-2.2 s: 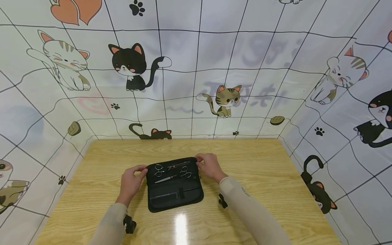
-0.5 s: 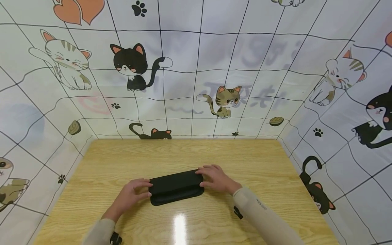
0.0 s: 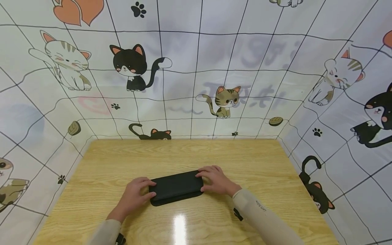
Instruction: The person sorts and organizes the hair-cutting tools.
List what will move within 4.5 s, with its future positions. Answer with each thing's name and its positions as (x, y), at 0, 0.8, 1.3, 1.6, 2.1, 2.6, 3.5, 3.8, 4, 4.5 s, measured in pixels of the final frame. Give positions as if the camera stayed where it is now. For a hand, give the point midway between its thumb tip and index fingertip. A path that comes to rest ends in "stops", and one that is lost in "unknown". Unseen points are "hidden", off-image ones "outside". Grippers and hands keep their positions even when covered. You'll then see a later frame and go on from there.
left hand: (158, 190) (188, 187) stops
right hand: (201, 183) (202, 171) (200, 171) (200, 171) (201, 172) (203, 173) (206, 175) (206, 176) stops

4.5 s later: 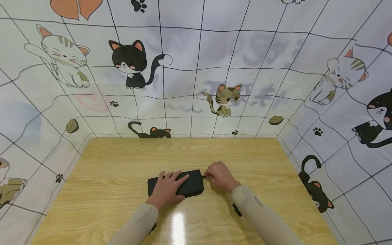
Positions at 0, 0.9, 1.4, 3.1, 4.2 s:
right hand: (208, 177) (208, 180) (209, 183) (206, 193) (200, 200)

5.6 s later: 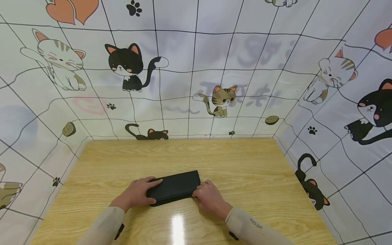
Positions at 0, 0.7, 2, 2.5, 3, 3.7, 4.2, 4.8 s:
black zippered tool case: (173, 187) (173, 187) (173, 187) (174, 187) (174, 187) (174, 185) (179, 181) (184, 179)
left hand: (161, 190) (163, 191) (162, 191) (163, 190) (163, 191) (165, 191) (171, 194) (181, 192)
right hand: (198, 198) (197, 199) (194, 198) (194, 199) (189, 200) (191, 193) (197, 179) (196, 168)

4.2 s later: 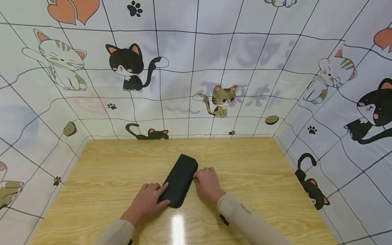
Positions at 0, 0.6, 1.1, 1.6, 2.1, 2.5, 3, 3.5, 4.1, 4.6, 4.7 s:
left hand: (171, 193) (181, 192) (185, 186) stops
right hand: (197, 179) (197, 168) (197, 168) (198, 169) (198, 170) (198, 165) (198, 170) (200, 178) (202, 186) (203, 193) (203, 194)

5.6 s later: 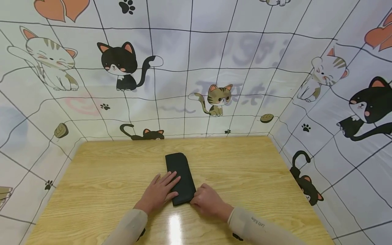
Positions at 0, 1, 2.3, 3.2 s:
left hand: (181, 186) (182, 186) (183, 183) (187, 180)
right hand: (194, 205) (184, 210) (192, 202) (216, 175)

